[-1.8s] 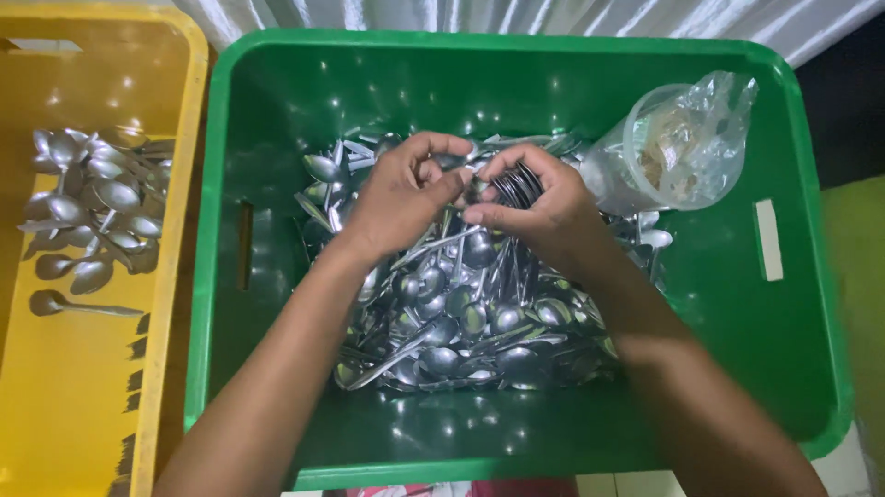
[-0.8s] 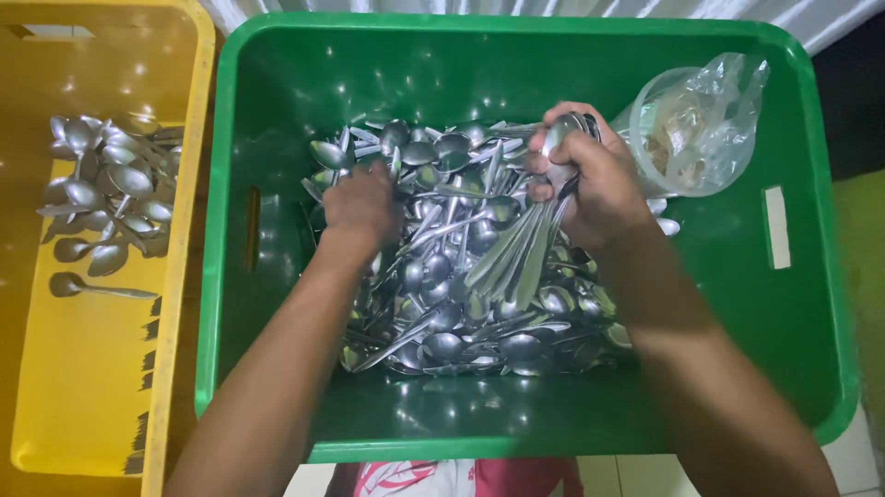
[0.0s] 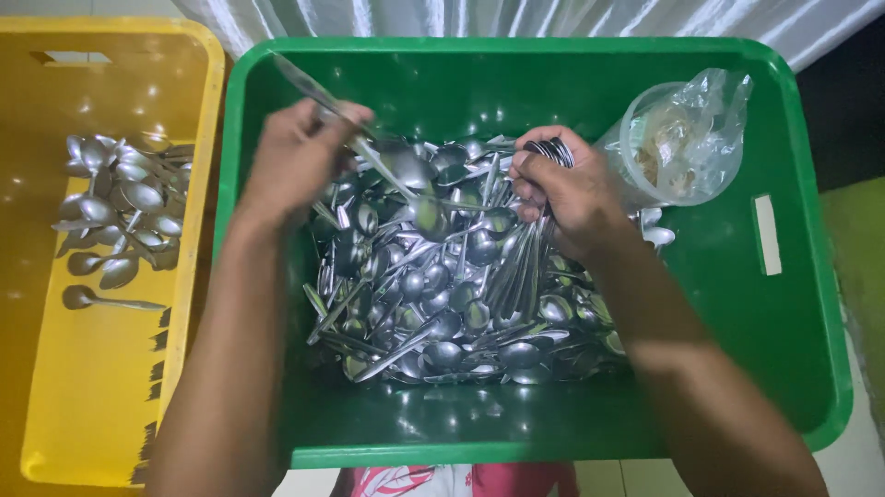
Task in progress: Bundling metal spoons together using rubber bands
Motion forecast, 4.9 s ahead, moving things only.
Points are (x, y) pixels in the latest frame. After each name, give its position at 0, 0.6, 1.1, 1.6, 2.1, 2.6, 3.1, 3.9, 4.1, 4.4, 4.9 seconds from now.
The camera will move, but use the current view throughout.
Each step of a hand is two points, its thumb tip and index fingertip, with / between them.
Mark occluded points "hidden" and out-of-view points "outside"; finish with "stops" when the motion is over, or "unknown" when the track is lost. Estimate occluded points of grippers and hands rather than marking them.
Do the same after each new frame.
bunch of metal spoons: (532, 228) (523, 235) (511, 221) (581, 201) (570, 224) (578, 202) (588, 205) (564, 216) (521, 256) (505, 262) (576, 210)
metal spoon: (357, 138) (222, 85) hidden hidden hidden hidden hidden hidden hidden hidden hidden
metal spoon: hidden hidden hidden (442, 238) (478, 162) hidden hidden hidden hidden hidden hidden
left hand: (360, 113)/(361, 116) (109, 84)/(141, 93) (503, 195)/(494, 183) (444, 236)/(427, 241) (460, 218)/(456, 215) (512, 224)/(496, 236) (449, 297)/(434, 296) (427, 190)/(452, 183) (464, 213)/(475, 198) (472, 215)/(486, 177) (471, 268)/(459, 235)
right hand: (516, 156)/(520, 139) (506, 161)/(512, 146) (552, 117)/(547, 137) (607, 149)/(624, 94) (547, 146)/(579, 133) (608, 126)/(634, 93) (598, 129)/(617, 104) (521, 195)/(537, 150) (479, 240)/(484, 201) (478, 227)/(488, 204) (588, 148)/(609, 101)

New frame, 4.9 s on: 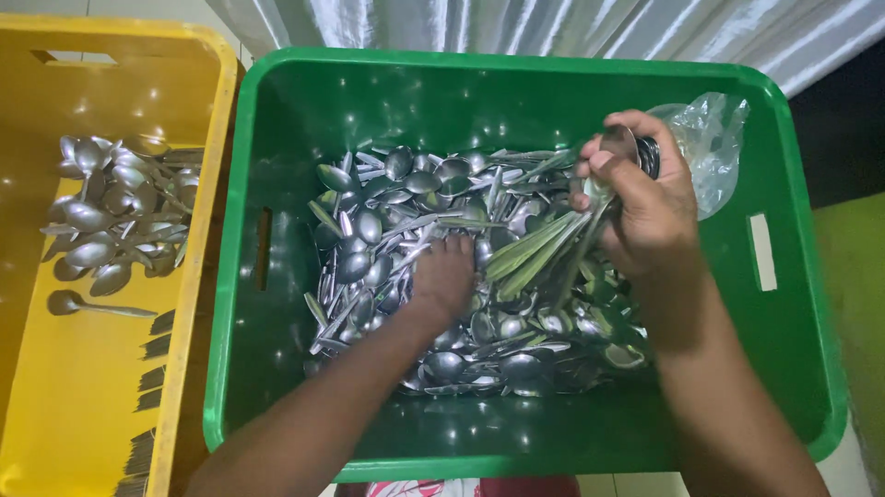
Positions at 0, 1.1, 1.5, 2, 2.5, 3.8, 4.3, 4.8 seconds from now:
bunch of metal spoons: (581, 221) (563, 220) (633, 200) (569, 228) (653, 191) (506, 253) (533, 260) (544, 259)
metal spoon: hidden hidden (512, 273) (502, 199) hidden hidden hidden hidden
few large metal spoons: hidden hidden hidden hidden hidden (447, 165) (485, 239) (482, 251)
left hand: (471, 276)/(459, 243) (513, 275)/(489, 280) (507, 260)/(479, 285) (444, 237)/(465, 249) (468, 237)/(458, 226) (470, 186)/(467, 194) (510, 255)/(527, 254) (487, 186)/(497, 209)
right hand: (593, 161)/(614, 116) (524, 198)/(560, 165) (717, 122)/(728, 90) (590, 141)/(598, 133) (729, 128)/(740, 111) (518, 166)/(529, 158) (538, 192)/(547, 161) (526, 194)/(539, 160)

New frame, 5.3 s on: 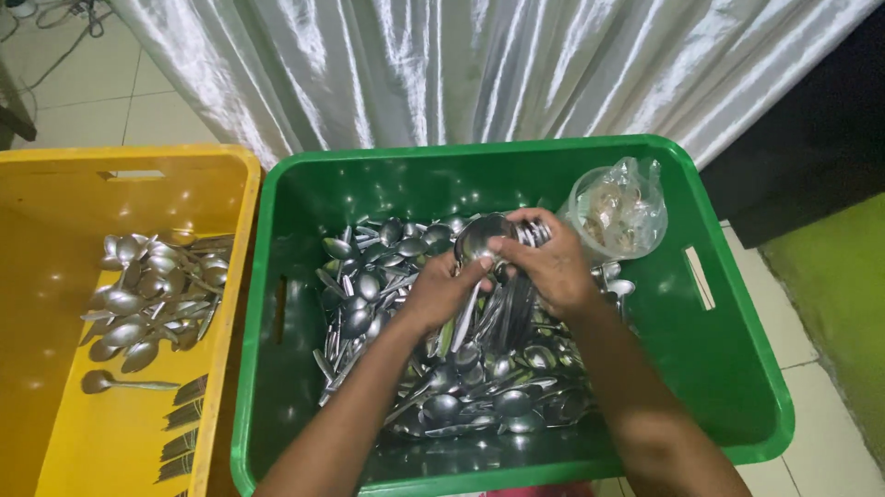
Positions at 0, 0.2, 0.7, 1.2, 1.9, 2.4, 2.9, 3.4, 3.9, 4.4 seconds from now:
bunch of metal spoons: (517, 283) (512, 287) (521, 276) (514, 287) (523, 288) (534, 284) (544, 269) (581, 240) (588, 250) (567, 259)
few large metal spoons: (470, 276) (470, 276) (461, 273) (467, 279) (470, 301) (474, 317) (473, 305) (411, 256) (105, 328) (180, 377)
left hand: (487, 264)/(484, 274) (479, 257)/(480, 270) (470, 254)/(474, 266) (479, 274)/(473, 284) (473, 289)/(473, 310) (485, 311)/(480, 316) (482, 302)/(480, 314) (425, 250)/(429, 257) (110, 312)/(122, 303) (435, 328)/(428, 310)
right hand: (490, 245)/(510, 221) (487, 238)/(501, 220) (526, 226)/(533, 198) (494, 236)/(508, 212) (497, 257)/(499, 226) (495, 282)/(500, 244) (530, 235)/(529, 209) (626, 188)/(626, 176) (651, 184)/(645, 187) (630, 186)/(629, 201)

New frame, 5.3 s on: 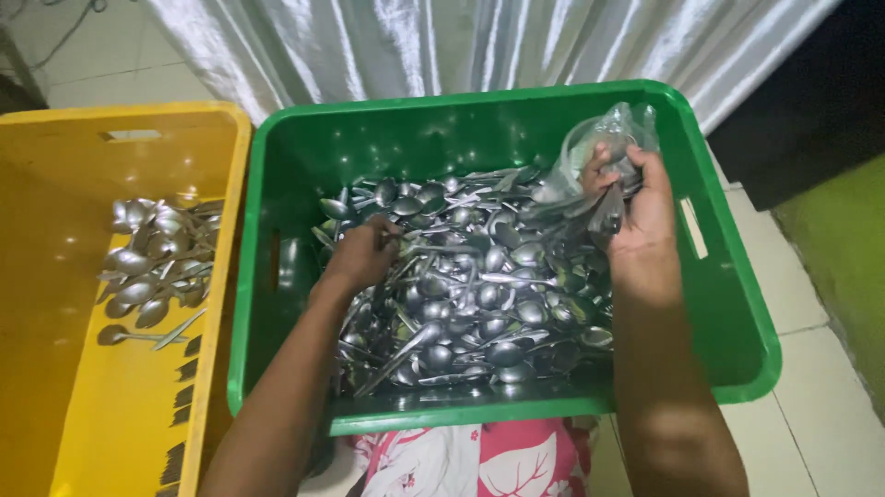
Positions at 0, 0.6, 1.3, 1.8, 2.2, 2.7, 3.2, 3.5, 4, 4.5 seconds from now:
bunch of metal spoons: (595, 210) (569, 248) (577, 251) (571, 259) (556, 279) (636, 236) (590, 238) (614, 232) (660, 205) (653, 208)
metal spoon: hidden hidden hidden (436, 238) (552, 277) hidden hidden hidden hidden hidden
left hand: (392, 250)/(397, 237) (250, 215)/(231, 196) (434, 300)/(421, 301) (386, 198)/(389, 195) (530, 212)/(545, 207) (504, 291)/(499, 277) (529, 240)/(526, 237) (571, 254)/(566, 253) (546, 308)/(565, 286) (570, 308)/(577, 301)
right hand: (627, 148)/(624, 144) (590, 177)/(590, 157) (584, 187)/(584, 189) (566, 194)/(565, 170) (535, 211)/(539, 191) (670, 163)/(662, 140) (596, 169)/(609, 159) (617, 172)/(639, 155) (750, 148)/(750, 126) (736, 151)/(736, 127)

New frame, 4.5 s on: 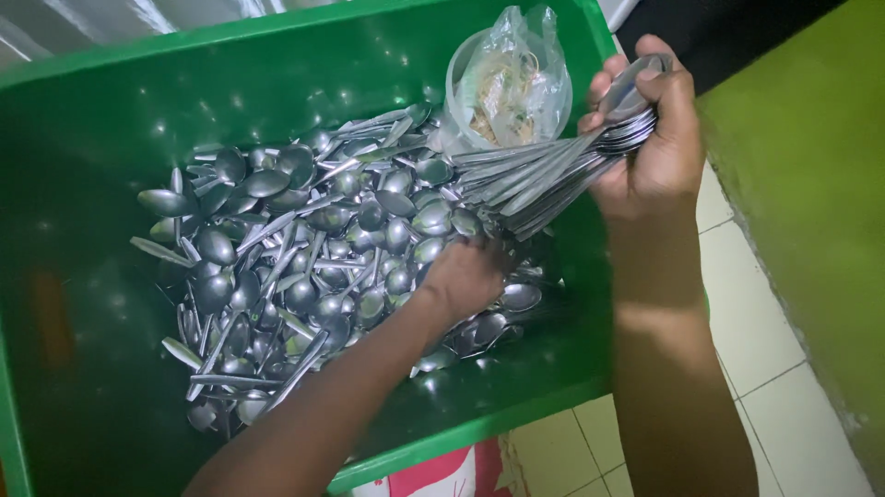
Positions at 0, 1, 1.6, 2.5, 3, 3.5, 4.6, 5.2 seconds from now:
bunch of metal spoons: (564, 159) (366, 228) (371, 237) (364, 250) (375, 297) (424, 227) (144, 331) (136, 306)
small handful of metal spoons: hidden (251, 197) (319, 226) hidden hidden hidden hidden hidden
left hand: (491, 273)/(498, 263) (259, 149)/(288, 154) (316, 200)/(336, 201) (320, 189)/(320, 174) (317, 202)/(319, 194) (305, 358)/(287, 308) (163, 253)/(230, 229) (133, 283)/(176, 245)
right hand: (653, 78)/(651, 44) (337, 146)/(337, 116) (341, 189)/(348, 155) (328, 172)/(329, 143) (313, 225)/(315, 181) (501, 178)/(504, 189) (110, 356)/(122, 389) (151, 326)/(125, 295)

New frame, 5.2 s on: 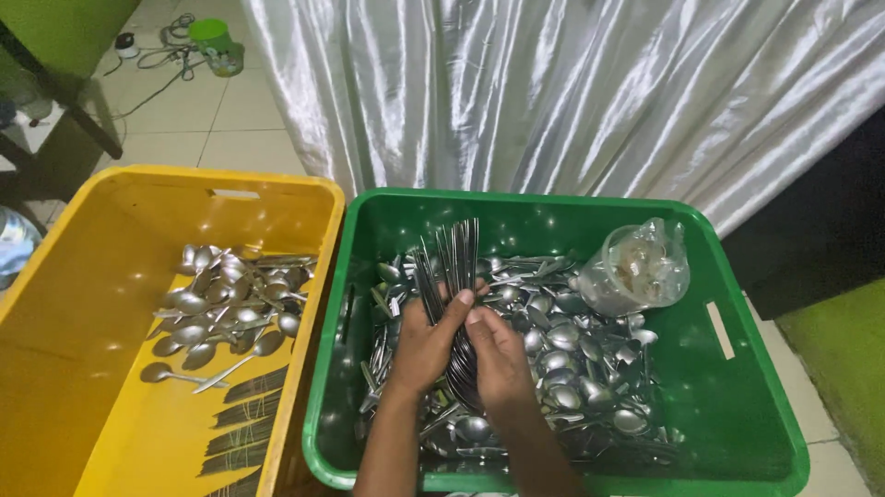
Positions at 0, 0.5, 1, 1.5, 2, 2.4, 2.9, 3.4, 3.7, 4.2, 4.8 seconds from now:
bunch of metal spoons: (456, 311) (474, 326) (496, 335) (492, 341) (502, 340) (503, 337) (506, 341) stops
left hand: (467, 298)/(479, 288) (480, 310)/(488, 328) (508, 323)/(512, 329) (495, 314)/(503, 330) (483, 313)/(500, 305) (476, 316)/(495, 321) (481, 317)/(491, 309) (491, 318)/(500, 307) (489, 318)/(498, 309) (488, 316)/(491, 306) (492, 318)/(488, 294)
right hand: (473, 320)/(447, 305) (486, 345)/(474, 344) (507, 348)/(487, 328) (492, 361)/(473, 348) (496, 362)/(484, 348) (501, 363)/(490, 350) (507, 367)/(497, 354) (511, 366)/(498, 349) (511, 366)/(499, 349) (504, 371)/(493, 349) (518, 364)/(502, 341)

